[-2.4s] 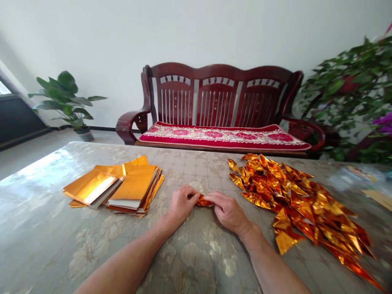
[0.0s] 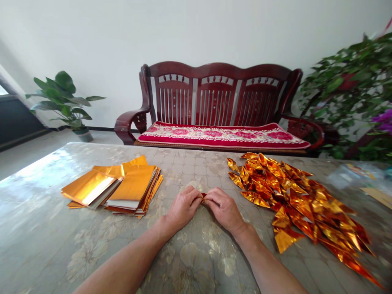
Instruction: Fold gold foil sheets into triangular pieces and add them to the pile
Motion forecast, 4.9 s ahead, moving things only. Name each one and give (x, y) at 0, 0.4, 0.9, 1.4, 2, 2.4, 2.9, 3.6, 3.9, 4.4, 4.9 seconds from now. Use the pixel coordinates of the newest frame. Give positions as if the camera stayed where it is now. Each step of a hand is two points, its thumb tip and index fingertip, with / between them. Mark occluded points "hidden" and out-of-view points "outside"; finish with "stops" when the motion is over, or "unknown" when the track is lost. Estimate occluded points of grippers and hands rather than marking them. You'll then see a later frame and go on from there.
right hand: (206, 199)/(203, 202) (207, 199)/(204, 203) (207, 199)/(203, 201) (207, 199)/(204, 203) (208, 199)/(206, 204) (210, 200)/(209, 206) (212, 201)/(204, 200) (213, 200)/(206, 198) (210, 201)/(204, 198) (211, 199)/(202, 197) (212, 197)/(204, 190)

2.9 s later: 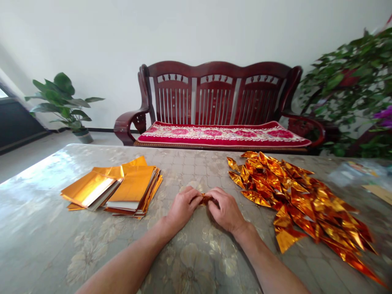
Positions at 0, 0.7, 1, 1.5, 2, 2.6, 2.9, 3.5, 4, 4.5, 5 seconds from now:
right hand: (212, 201)/(205, 200) (213, 201)/(206, 198) (211, 201)/(204, 198) (211, 199)/(202, 197) (212, 197)/(204, 190) (211, 197)/(206, 193) (209, 198)/(203, 195) (211, 197)/(202, 193) (209, 197)/(201, 195) (207, 198)/(201, 196) (207, 198)/(201, 199)

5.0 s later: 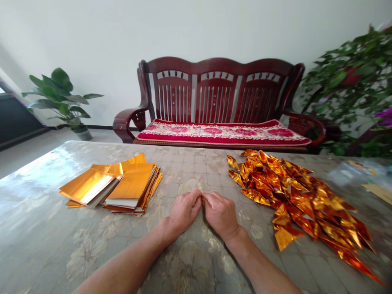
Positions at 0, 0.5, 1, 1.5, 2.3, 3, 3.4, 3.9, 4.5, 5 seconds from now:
left hand: (199, 198)/(199, 204) (196, 195)/(198, 199) (199, 194)/(199, 190) (203, 187)/(201, 192) (203, 188)/(200, 186) (205, 188)/(202, 193) (205, 190)/(202, 194) (205, 189)/(200, 195) (203, 186)/(199, 195) (201, 191)/(197, 192)
right hand: (206, 196)/(201, 197) (208, 195)/(202, 191) (217, 189)/(209, 186) (215, 191)/(205, 189) (210, 193)/(206, 190) (211, 193)/(206, 192) (211, 192)/(206, 193) (212, 190)/(209, 192) (212, 190)/(208, 192) (223, 189)/(215, 183)

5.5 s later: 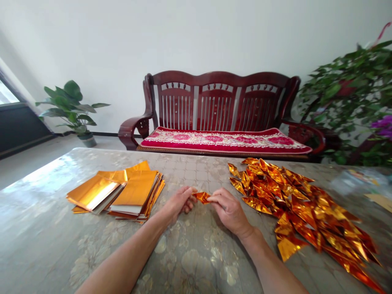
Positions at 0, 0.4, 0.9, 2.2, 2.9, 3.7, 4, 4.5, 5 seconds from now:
folded gold foil piece: (202, 197) (206, 201) (204, 206) (204, 205) (204, 203) (204, 204) (204, 202) stops
left hand: (195, 188)/(197, 193) (198, 205)/(206, 205) (202, 211)/(206, 214) (199, 208)/(206, 209) (200, 206)/(203, 204) (202, 210)/(204, 203) (199, 205)/(202, 199) (199, 203)/(201, 195) (199, 203)/(204, 199)
right hand: (213, 201)/(207, 201) (215, 203)/(208, 204) (210, 207)/(206, 208) (207, 205)/(202, 206) stops

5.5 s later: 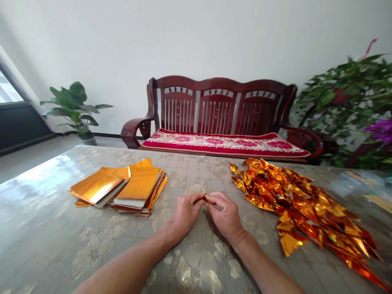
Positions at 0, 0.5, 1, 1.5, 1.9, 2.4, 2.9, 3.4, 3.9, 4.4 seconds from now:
right hand: (207, 201)/(203, 198) (216, 199)/(211, 195) (217, 200)/(207, 197) (215, 202)/(205, 201) (215, 201)/(206, 201) (215, 200)/(207, 200) (213, 202)/(207, 201) (210, 199)/(207, 201) (211, 199)/(209, 203) (217, 202)/(208, 194)

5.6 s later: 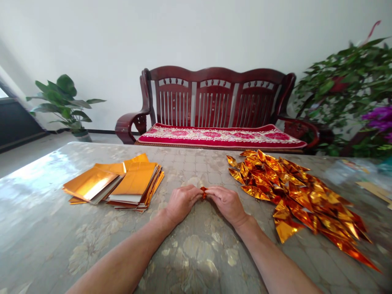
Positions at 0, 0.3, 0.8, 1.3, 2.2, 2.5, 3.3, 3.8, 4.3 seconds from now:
folded gold foil piece: (204, 193) (203, 193) (204, 194) (204, 193) (206, 185) (235, 168) hidden hidden hidden
left hand: (202, 195)/(204, 195) (201, 194)/(203, 196) (200, 196)/(204, 199) (198, 195)/(202, 199) (192, 189)/(192, 177) (191, 189)/(193, 180) (191, 190)/(195, 181) (162, 172)/(164, 167) (141, 181)/(140, 177)
right hand: (210, 193)/(203, 192) (208, 193)/(202, 193) (208, 194)/(203, 197) (208, 194)/(203, 195) (218, 188)/(211, 187) (244, 172)/(239, 168) (259, 171)/(249, 165) (221, 191)/(211, 190) (220, 190)/(211, 191)

